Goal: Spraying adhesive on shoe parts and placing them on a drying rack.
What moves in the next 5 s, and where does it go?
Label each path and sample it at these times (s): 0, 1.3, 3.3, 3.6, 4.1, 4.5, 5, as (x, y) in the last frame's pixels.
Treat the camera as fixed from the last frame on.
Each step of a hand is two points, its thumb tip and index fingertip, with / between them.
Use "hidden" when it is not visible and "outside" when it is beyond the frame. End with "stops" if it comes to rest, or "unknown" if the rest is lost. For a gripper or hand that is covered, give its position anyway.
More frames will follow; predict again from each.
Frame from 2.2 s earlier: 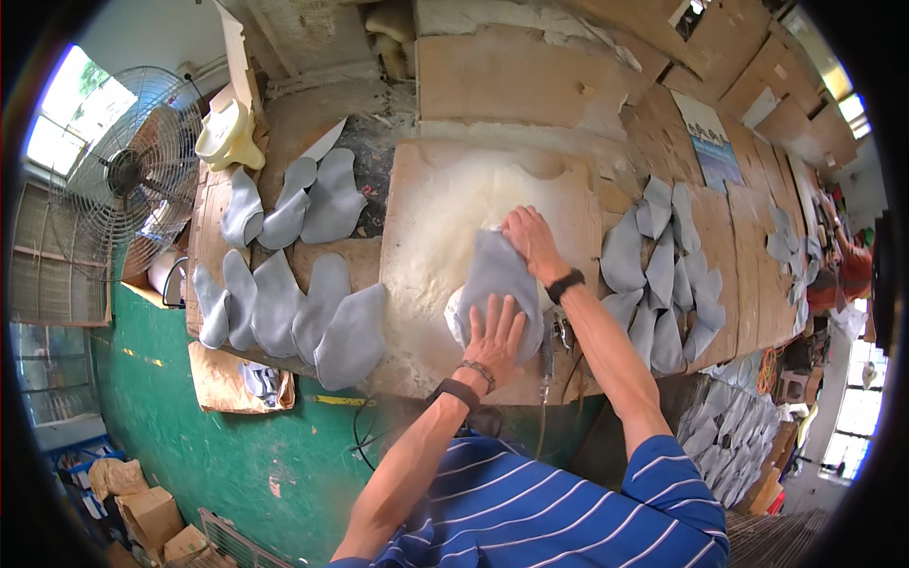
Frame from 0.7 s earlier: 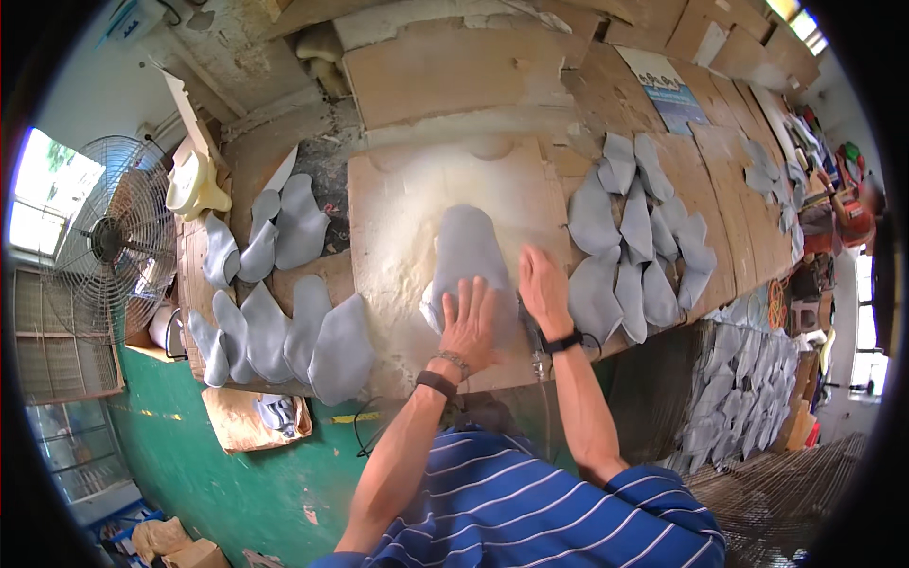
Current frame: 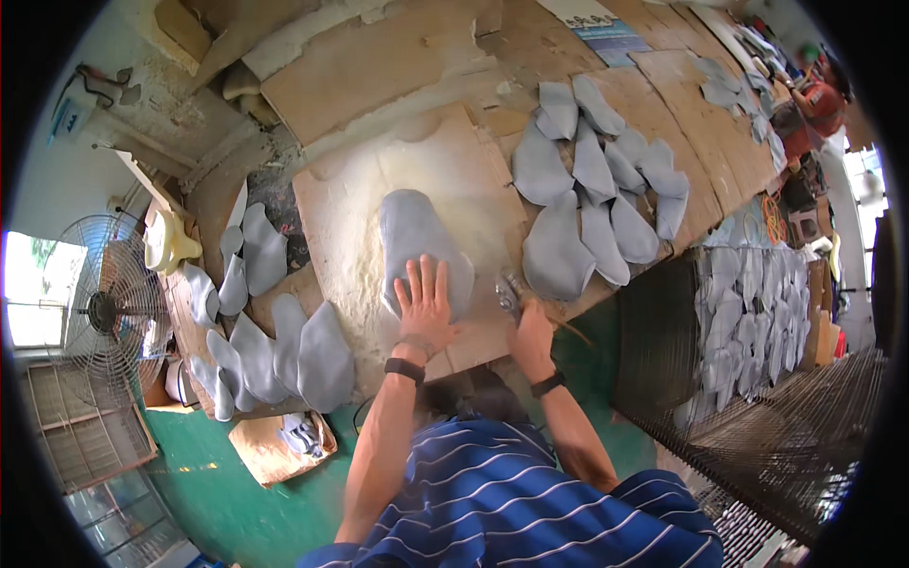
metal spray gun with green collar: (510, 300) outside outside outside outside outside (666, 552)
left hand: (460, 327)/(439, 262) (477, 313)/(435, 245) (390, 466)/(393, 457) (390, 460)/(392, 452) (389, 453)/(390, 446) (399, 460)/(399, 450) (403, 447)/(400, 440)
right hand: (514, 322)/(522, 308) (595, 561)/(598, 530) outside outside outside outside (653, 554)/(674, 522)

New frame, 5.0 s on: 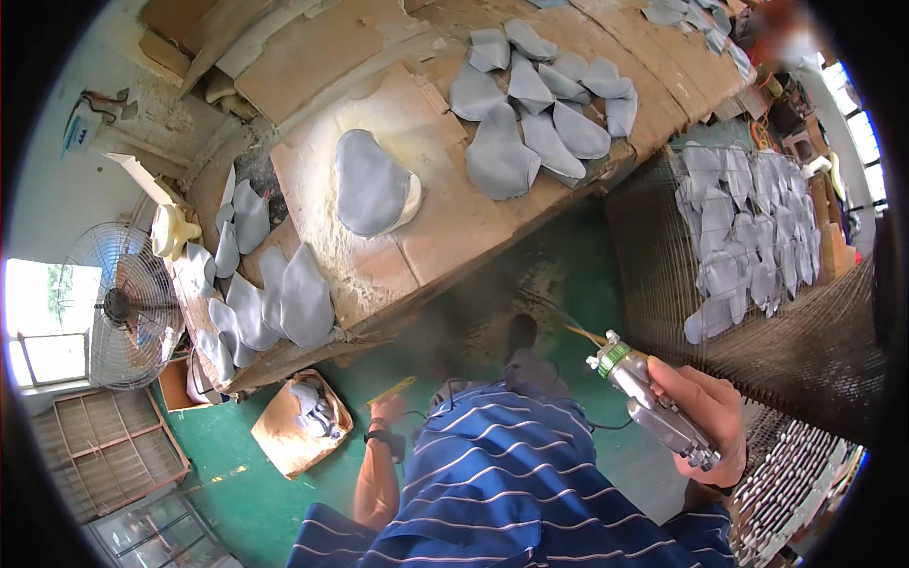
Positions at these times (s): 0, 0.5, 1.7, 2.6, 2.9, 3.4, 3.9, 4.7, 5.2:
metal spray gun with green collar: (650, 400) (664, 286) (559, 264) (625, 316) (629, 352) (637, 368) (619, 345) (570, 320) (486, 257)
gray fabric shoe upper: (371, 183) (371, 183) (371, 183) (370, 176) (368, 172) (374, 180) (372, 178) (304, 247) (277, 346)
left hand: (399, 396)/(398, 391) (428, 427)/(429, 421) (408, 380)/(405, 375) (362, 212)/(359, 208) (349, 197)/(348, 192) (366, 224)/(362, 219) (355, 210)/(354, 205) (287, 285)/(292, 281) (263, 374)/(263, 355)
right hand: (650, 436)/(655, 360) (677, 321)/(659, 249) (619, 320)/(581, 218) (655, 370)/(635, 275) (648, 416)/(631, 307) (659, 417)/(631, 320) (651, 383)/(608, 305) (584, 339)/(557, 291) (493, 284)/(488, 252)

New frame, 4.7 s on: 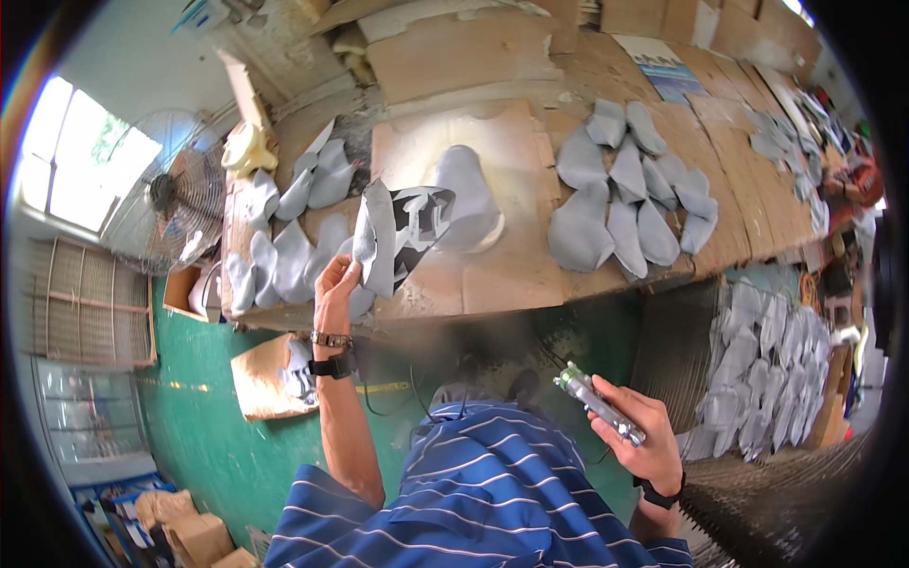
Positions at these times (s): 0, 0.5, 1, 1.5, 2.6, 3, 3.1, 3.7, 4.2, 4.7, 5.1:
metal spray gun with green collar: (599, 405) (553, 325) (395, 231) (355, 196) (375, 198) (374, 201) (374, 201) (374, 201) (374, 201) (383, 197) (364, 177)
gray fabric shoe upper: (386, 237) (294, 311) (227, 282) (233, 299) (226, 317) (226, 302) (213, 287) (228, 220) (239, 225) stops
left hand: (357, 263)/(362, 261) (295, 331)/(303, 314) (240, 319)/(244, 305) (238, 337)/(244, 322) (238, 347)/(245, 342) (237, 327)/(242, 322) (223, 307)/(228, 302) (238, 239)/(237, 235) (235, 258)/(228, 259) (258, 347)/(250, 343) (272, 340)/(263, 331)
right hand: (599, 422)/(598, 376) (546, 348)/(551, 319) (409, 285)/(423, 269) (372, 218)/(375, 240) (387, 219)/(391, 207) (356, 287)/(359, 282) (366, 302)/(370, 298) (424, 352)/(428, 347) (393, 241)/(400, 233) (388, 218)/(395, 204) (362, 201)/(379, 195)

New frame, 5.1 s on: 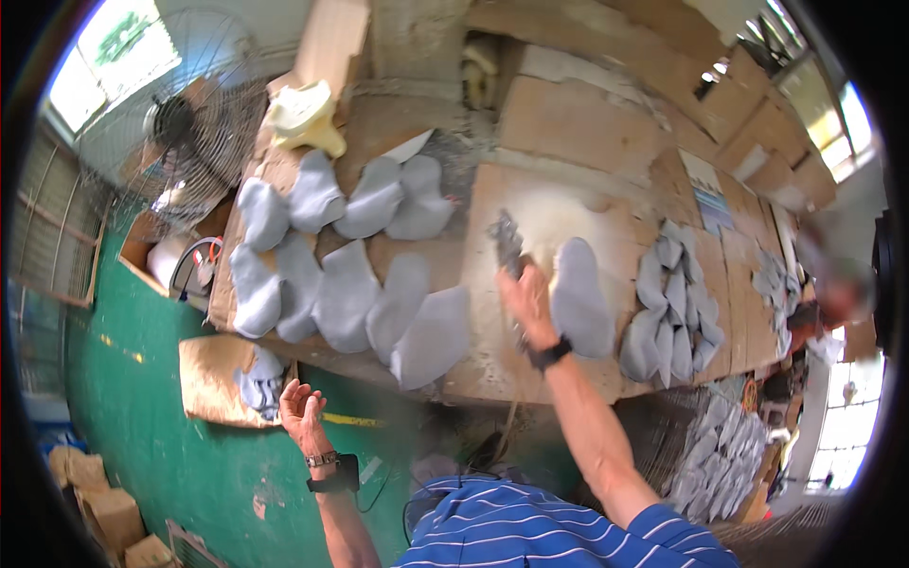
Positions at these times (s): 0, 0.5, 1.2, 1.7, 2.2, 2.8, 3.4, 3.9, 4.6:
metal spray gun with green collar: (507, 246) (693, 446) (688, 526) (706, 548) (720, 546) (698, 565) outside outside (707, 551)
gray fabric shoe upper: (581, 297) (581, 297) (563, 281) (585, 299) stops
left hand: (312, 398)/(297, 382) (508, 392)/(513, 375) (548, 332)/(566, 299) (565, 357)/(588, 310) (404, 454)/(399, 444) (392, 458)/(390, 455) (375, 465)/(374, 461) (377, 460)/(377, 455) (401, 467)/(401, 460)
right hand: (500, 275)/(514, 271) (679, 464)/(684, 458) (671, 545)/(683, 517) (685, 567)/(712, 530) (696, 562)/(722, 526) outside/(711, 537) outside outside (688, 561)/(711, 533)

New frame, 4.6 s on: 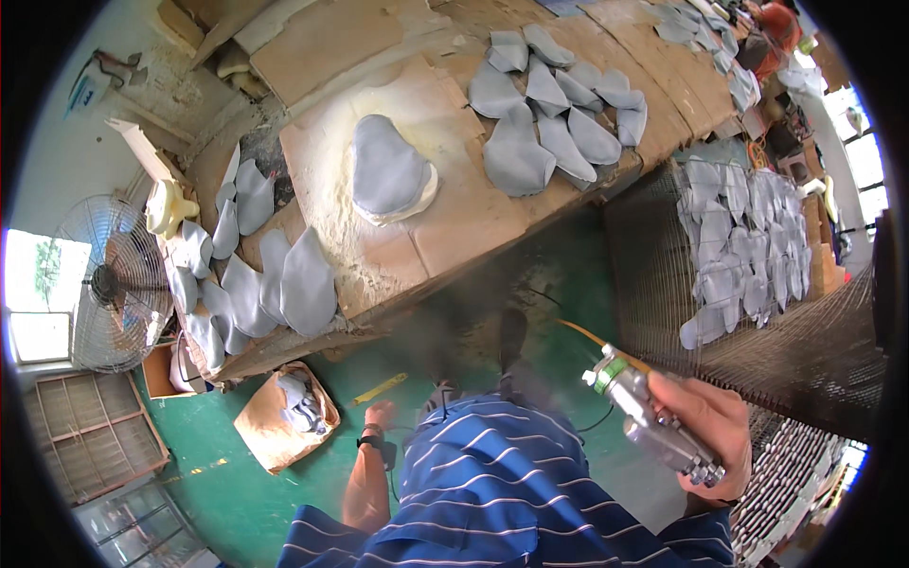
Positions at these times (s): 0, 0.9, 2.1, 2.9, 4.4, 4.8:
metal spray gun with green collar: (650, 416) (640, 304) (697, 318) (698, 376) (476, 133) (435, 102)
left hand: (396, 406)/(395, 400) (414, 419)/(409, 410) (399, 380)/(398, 375) (369, 191)/(364, 187) (348, 318)/(348, 306) (337, 322)/(336, 310)
right hand: (654, 428)/(660, 369) (668, 336)/(625, 230) (712, 374)/(696, 266) (703, 398)/(710, 319) (483, 148)/(482, 166) (436, 122)/(443, 120)

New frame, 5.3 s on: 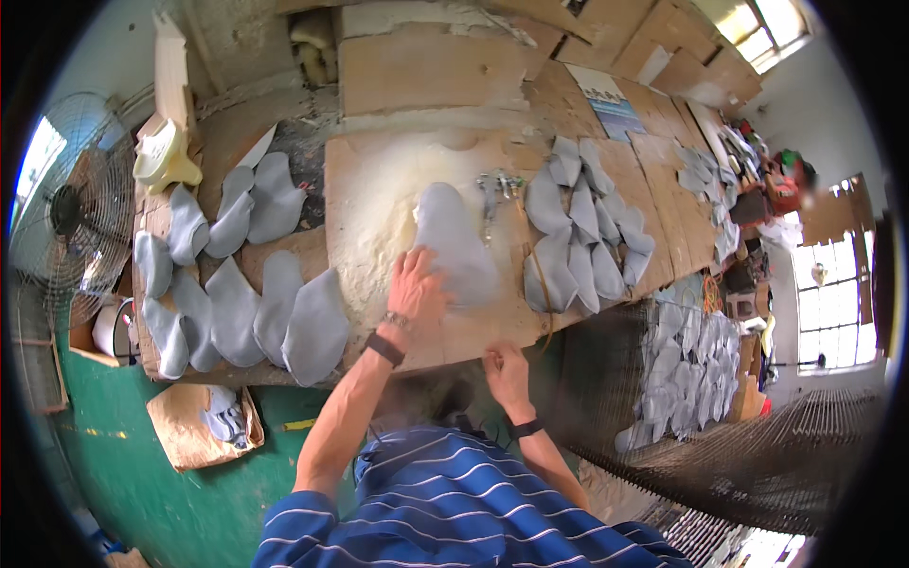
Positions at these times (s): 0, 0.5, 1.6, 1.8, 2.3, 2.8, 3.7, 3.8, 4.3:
gray fabric shoe upper: (453, 244) (439, 240) (419, 215) (409, 235) (486, 323) (513, 405) (500, 566) outside outside
wire drying rack with hinged trays: (696, 419) (696, 419) (696, 419) (696, 419) (696, 419) (709, 447) (721, 464) (723, 470) (670, 522)
left hand: (443, 290)/(443, 271) (424, 281)/(422, 270) (386, 244)/(383, 224) (386, 266)/(373, 237) (495, 379)/(464, 355) (504, 463)/(499, 453) outside outside outside
right hand: (488, 354)/(489, 350) (489, 393)/(487, 393) (500, 414)/(502, 418) (510, 414)/(510, 417) (617, 451)/(621, 449) (703, 500)/(708, 503) (697, 496)/(701, 493) (695, 507)/(699, 504) (667, 565)/(675, 558)

